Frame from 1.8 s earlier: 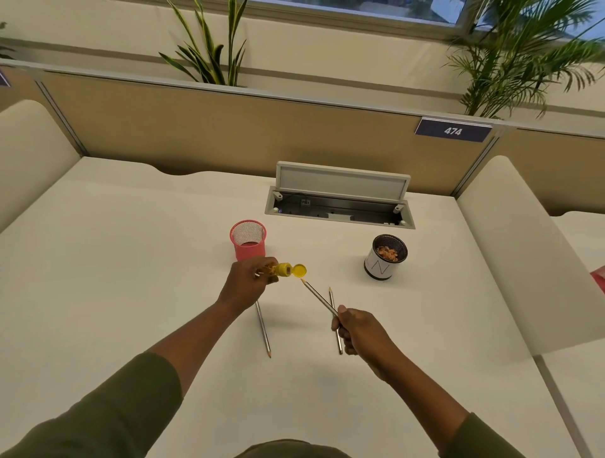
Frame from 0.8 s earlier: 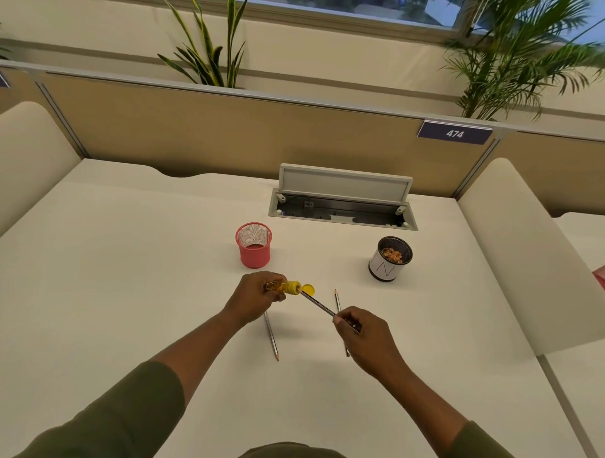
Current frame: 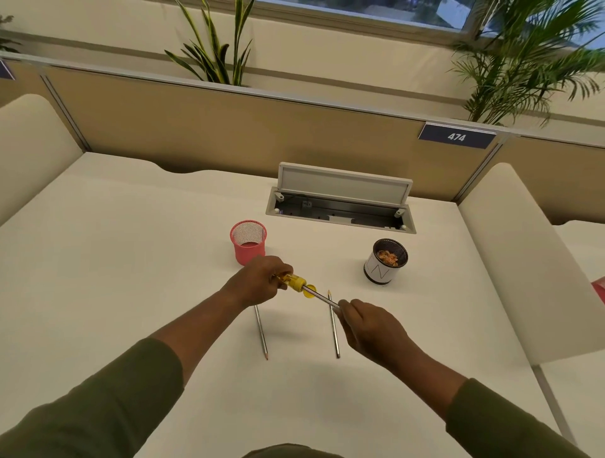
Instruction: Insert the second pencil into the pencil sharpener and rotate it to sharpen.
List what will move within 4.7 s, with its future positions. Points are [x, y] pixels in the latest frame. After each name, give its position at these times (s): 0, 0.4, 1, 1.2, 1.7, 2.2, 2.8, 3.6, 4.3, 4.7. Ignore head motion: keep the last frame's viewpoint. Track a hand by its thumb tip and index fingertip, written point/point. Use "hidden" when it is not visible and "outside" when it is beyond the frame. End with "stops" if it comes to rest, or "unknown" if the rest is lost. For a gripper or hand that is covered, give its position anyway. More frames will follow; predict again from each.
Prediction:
right hand: [338, 309]/[345, 311] [340, 303]/[337, 318] [336, 298]/[340, 314] [338, 302]/[338, 316] [341, 301]/[348, 301] [338, 301]/[332, 309] [342, 293]/[339, 309] [339, 297]/[343, 316] [340, 303]/[348, 303] [342, 293]/[338, 308]

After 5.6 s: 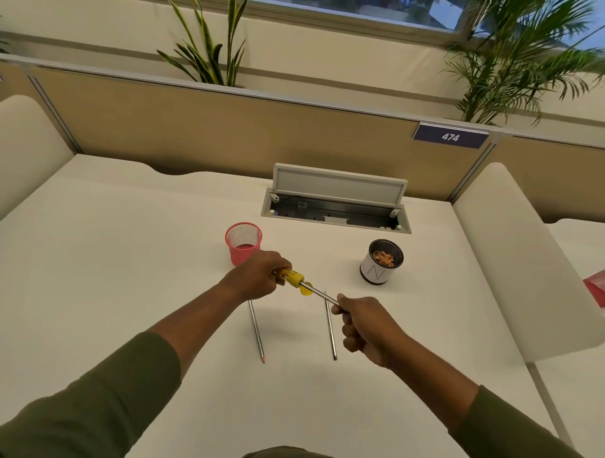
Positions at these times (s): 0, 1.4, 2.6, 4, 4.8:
yellow pencil sharpener: [293, 278] [295, 274] [295, 281] [287, 286] [284, 289]
silver striped pencil: [326, 297] [327, 293] [324, 303] [329, 312] [324, 315]
left hand: [271, 278]/[287, 273] [277, 277]/[292, 272] [275, 281]/[291, 276] [267, 290]/[280, 286] [270, 302]/[283, 298]
right hand: [340, 295]/[332, 313] [336, 303]/[342, 310] [337, 306]/[334, 318] [343, 322]/[335, 322] [338, 322]/[325, 328]

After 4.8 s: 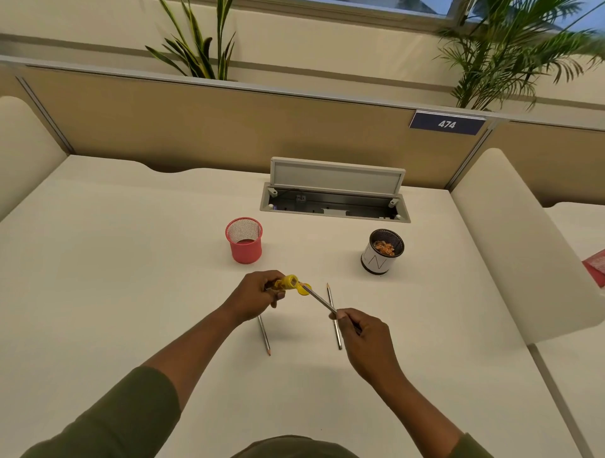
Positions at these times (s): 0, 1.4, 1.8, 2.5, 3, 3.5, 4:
silver striped pencil: [328, 306] [324, 292] [328, 293] [323, 284] stops
left hand: [274, 295]/[287, 291] [277, 289]/[290, 283] [279, 288]/[285, 282] [269, 274]/[281, 270] [277, 277]/[280, 280] stops
right hand: [342, 313]/[330, 319] [335, 302]/[331, 291] [343, 298]/[348, 296] [335, 291]/[334, 294] [338, 289]/[346, 287] [338, 286]/[336, 304] [339, 296]/[344, 297]

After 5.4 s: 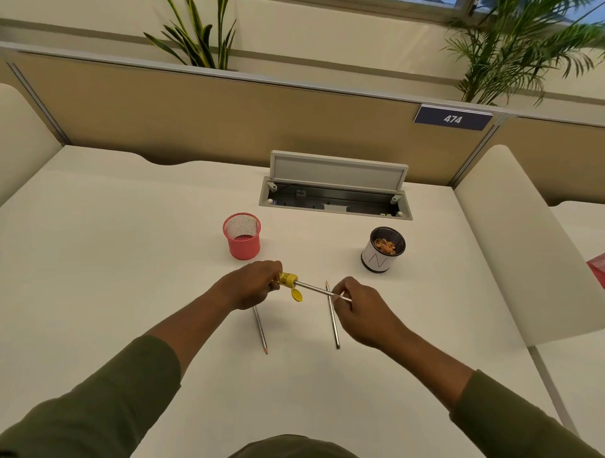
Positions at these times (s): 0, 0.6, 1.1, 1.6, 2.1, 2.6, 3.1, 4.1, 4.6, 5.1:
silver striped pencil: [322, 291] [324, 296] [320, 292] [325, 293] [325, 290] [322, 295] [322, 290] [320, 299] [323, 294] [334, 301]
right hand: [333, 292]/[332, 298] [336, 293]/[335, 308] [337, 294]/[342, 291] [335, 290]/[330, 307] [336, 296]/[341, 294] [333, 293]/[332, 314] [332, 290]/[337, 311] [330, 296]/[329, 311] [335, 287]/[333, 312] [346, 308]/[340, 321]

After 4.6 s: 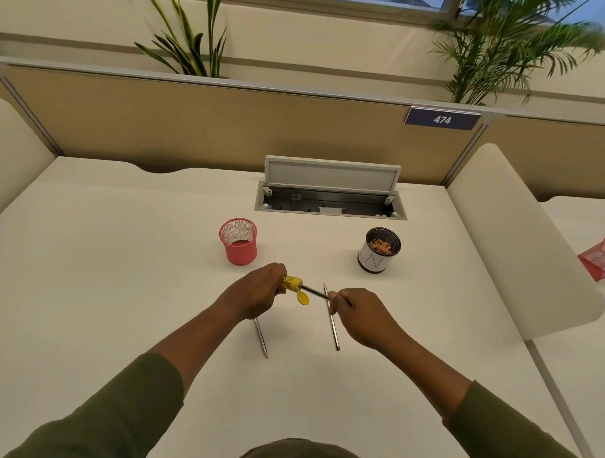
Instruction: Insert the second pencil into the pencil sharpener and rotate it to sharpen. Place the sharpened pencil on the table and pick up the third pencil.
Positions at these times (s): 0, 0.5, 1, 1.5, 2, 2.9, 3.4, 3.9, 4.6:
yellow pencil sharpener: [292, 283] [284, 281] [285, 286] [286, 288] [287, 280] [284, 283] [277, 279] [276, 276] [294, 274]
silver striped pencil: [321, 296] [332, 302] [327, 306] [323, 307] [318, 301] [308, 313] [309, 313] [310, 314] [309, 326]
left hand: [279, 283]/[280, 285] [273, 287]/[273, 289] [277, 294]/[275, 295] [280, 296]/[275, 297] [283, 289]/[284, 290] [289, 297]/[288, 284] [278, 290]/[287, 286] [278, 286]/[288, 285] [299, 290]/[295, 281]
right hand: [333, 289]/[331, 314] [344, 309]/[339, 322] [337, 316]/[335, 324] [331, 311]/[326, 316] [326, 310]/[322, 306] [309, 321]/[315, 324] [311, 321]/[316, 327] [311, 322]/[317, 327] [321, 283]/[322, 285]

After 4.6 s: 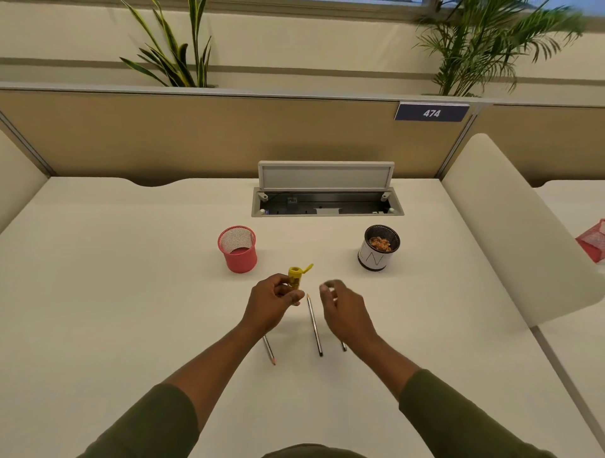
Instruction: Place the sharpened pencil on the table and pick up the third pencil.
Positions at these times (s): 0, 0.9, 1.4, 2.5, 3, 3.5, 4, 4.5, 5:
yellow pencil sharpener: [295, 278] [337, 280] [366, 246] [381, 228] [381, 230] [382, 227] [379, 228] [378, 223] [374, 223]
left hand: [301, 294]/[296, 285] [340, 294]/[335, 282] [368, 251]/[369, 247] [380, 234]/[379, 224] [380, 231]/[384, 222] [378, 231]/[384, 218] [380, 235]/[382, 223] [383, 230]/[378, 218] [380, 229]/[373, 218]
right hand: [323, 285]/[324, 287] [341, 265]/[336, 265] [369, 239]/[366, 240] [394, 217]/[390, 215] [401, 226]/[399, 223] [401, 231]/[398, 223] [399, 239]/[396, 227] [395, 238]/[396, 226] [394, 227]/[391, 228]

